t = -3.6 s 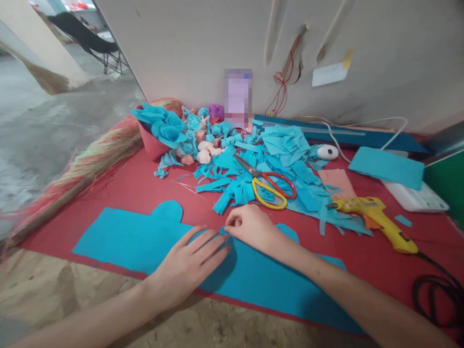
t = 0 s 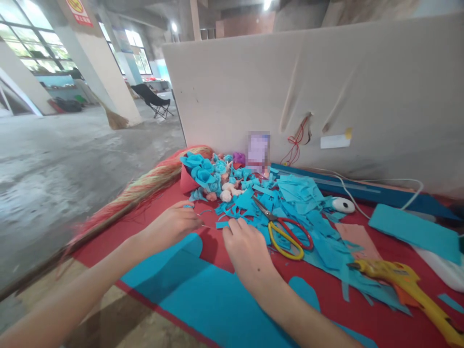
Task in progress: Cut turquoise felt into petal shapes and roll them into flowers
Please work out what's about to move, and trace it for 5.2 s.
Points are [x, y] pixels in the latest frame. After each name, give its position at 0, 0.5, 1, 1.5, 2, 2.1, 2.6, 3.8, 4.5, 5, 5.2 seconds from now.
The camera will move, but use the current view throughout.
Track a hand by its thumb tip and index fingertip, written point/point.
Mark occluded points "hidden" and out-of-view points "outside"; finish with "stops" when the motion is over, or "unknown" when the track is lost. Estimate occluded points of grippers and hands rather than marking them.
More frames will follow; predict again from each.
small turquoise felt petal: hidden [242, 273] [243, 273] [245, 273] [246, 271] [249, 264] [271, 268] [257, 265] [251, 266] [247, 264] [249, 268]
thin metal needle: [205, 226] [295, 246] [306, 261] [270, 268] [270, 272] [273, 267] [287, 259] [270, 256] [287, 267] [276, 269] [271, 275]
left hand: [202, 227]/[206, 230] [215, 223]/[216, 226] [244, 267]/[251, 268] [242, 273]/[242, 277] [240, 267]/[241, 271] [240, 260]/[240, 263] [267, 259]/[268, 255] [243, 288]/[242, 285] [253, 265]/[245, 267] [247, 257]/[235, 268] [251, 264]/[240, 273]
right hand: [231, 236]/[226, 240] [288, 243]/[281, 229] [293, 246]/[282, 266] [261, 279]/[267, 317] [261, 282]/[264, 314] [264, 280]/[264, 309] [267, 271]/[277, 287] [261, 269]/[263, 284] [269, 281]/[265, 280] [276, 307]/[274, 297] [282, 320]/[277, 304]

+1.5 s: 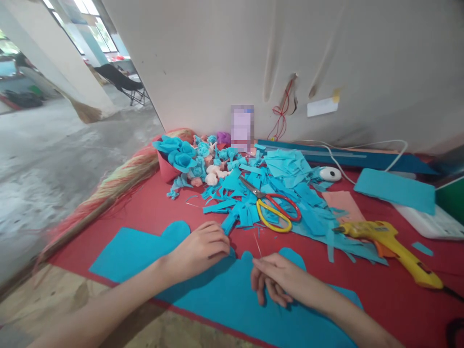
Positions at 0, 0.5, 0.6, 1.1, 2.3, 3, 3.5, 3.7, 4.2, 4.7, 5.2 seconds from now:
small turquoise felt petal: [231, 253] [233, 252] [234, 244] [253, 246] [243, 244] [237, 246] [233, 245] [235, 248] [236, 248] [232, 259] [235, 249]
thin metal needle: [257, 245] [257, 248] [260, 243] [271, 235] [257, 233] [274, 241] [264, 244] [260, 250] [258, 250] [255, 255] [259, 246]
left hand: [230, 253]/[230, 257] [228, 248]/[229, 252] [227, 242]/[227, 245] [250, 238]/[252, 234] [232, 267]/[231, 264] [240, 245]/[232, 247] [234, 238]/[222, 250] [237, 244]/[228, 254] [235, 242]/[238, 235] [233, 253]/[236, 260] [241, 247]/[243, 250]
right hand: [248, 256]/[256, 290] [248, 259]/[253, 288] [250, 257]/[252, 284] [251, 250]/[263, 262] [249, 247]/[251, 261] [257, 257]/[253, 256] [265, 279]/[264, 270] [271, 289]/[266, 275] [270, 288]/[267, 278] [270, 281]/[268, 283] [271, 271]/[269, 272]

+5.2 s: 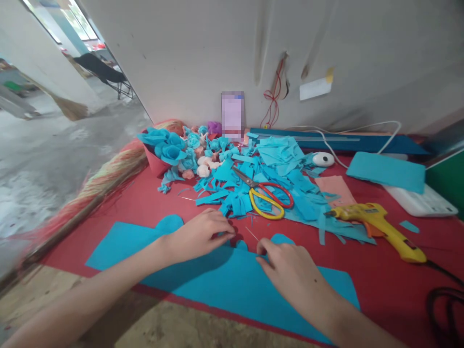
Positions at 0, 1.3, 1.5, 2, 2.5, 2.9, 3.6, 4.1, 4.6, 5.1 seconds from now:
small turquoise felt petal: [226, 239] [254, 210] [259, 198] [261, 190] [265, 196] [266, 200] [261, 200] [262, 199] [262, 200] [265, 212]
thin metal needle: [252, 234] hidden hidden hidden hidden hidden hidden hidden hidden [265, 213]
left hand: [233, 236]/[235, 239] [252, 206]/[252, 204] [261, 204]/[260, 193] [259, 185]/[259, 199] [259, 197]/[259, 200] [264, 202]/[260, 205] [259, 195]/[250, 204] [260, 195]/[250, 202] [261, 195]/[254, 201] [252, 202]/[255, 199]
right hand: [263, 258]/[261, 258] [253, 214]/[263, 229] [259, 205]/[272, 222] unknown

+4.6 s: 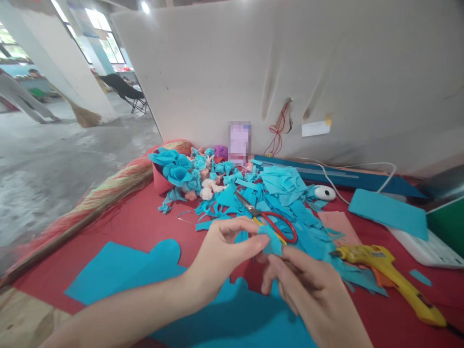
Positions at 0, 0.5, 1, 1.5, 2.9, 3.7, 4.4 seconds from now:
small turquoise felt petal: [271, 242] [276, 257] [274, 253] [275, 249] [277, 259] [271, 254] [270, 249]
left hand: [272, 237]/[263, 243] [263, 245]/[266, 243] [272, 262]/[265, 257] [274, 255]/[264, 254] [273, 256]/[270, 269] [271, 259]/[263, 235] [261, 243]/[264, 215]
right hand: [269, 256]/[271, 292] [271, 269]/[260, 295] [265, 270]/[259, 290] [273, 261]/[274, 280] [271, 267]/[281, 298] [276, 265]/[278, 283] [283, 259]/[280, 280]

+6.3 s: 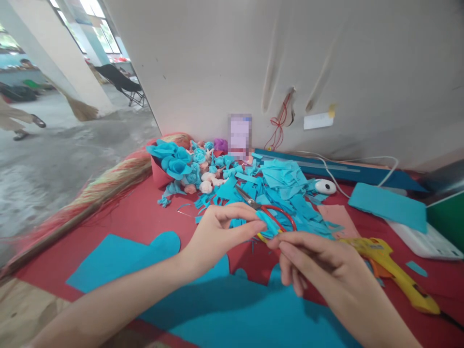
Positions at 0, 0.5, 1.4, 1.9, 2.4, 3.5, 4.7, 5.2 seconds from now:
small turquoise felt petal: [268, 225] [271, 228] [268, 229] [267, 229] [270, 232] [268, 230] [266, 235] [265, 237]
thin metal needle: [275, 222] [276, 229] [274, 228] [271, 228] [273, 230] [275, 224] [271, 229] [270, 235]
left hand: [265, 225]/[262, 229] [263, 226]/[271, 233] [267, 229]/[263, 227] [268, 235]/[264, 232] [270, 232]/[275, 227] [272, 232]/[267, 228] [270, 232]/[267, 235] [269, 232]/[267, 233]
right hand: [282, 243]/[269, 252] [281, 244]/[278, 269] [281, 239]/[269, 240] [284, 240]/[275, 247] [287, 241]/[278, 252] [283, 233]/[275, 233] [277, 236]/[273, 241] [275, 237]/[272, 243]

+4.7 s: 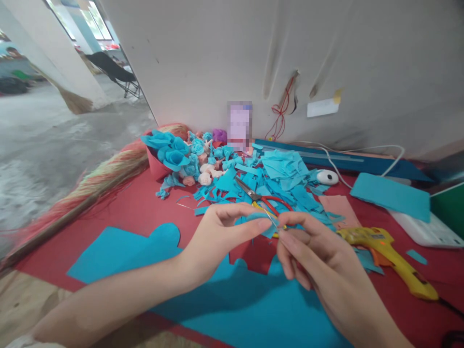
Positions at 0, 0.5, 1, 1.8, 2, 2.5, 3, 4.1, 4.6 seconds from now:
thin metal needle: [273, 218] [272, 225] [271, 223] [270, 223] [269, 227] [271, 222] [271, 224] [269, 223] [273, 219]
left hand: [272, 221]/[268, 225] [270, 222]/[268, 222] [269, 219]/[267, 220] [265, 215]/[268, 217] [263, 214]/[267, 218] [267, 218]/[268, 223] [268, 223]/[271, 227] [263, 219]/[269, 223] [265, 217]/[274, 216]
right hand: [279, 225]/[274, 231] [277, 227]/[273, 233] [275, 226]/[270, 231] [272, 226]/[271, 234] [271, 226]/[269, 231] [275, 227]/[276, 231] [278, 230]/[279, 236] [270, 233]/[271, 246] [275, 228]/[277, 251]

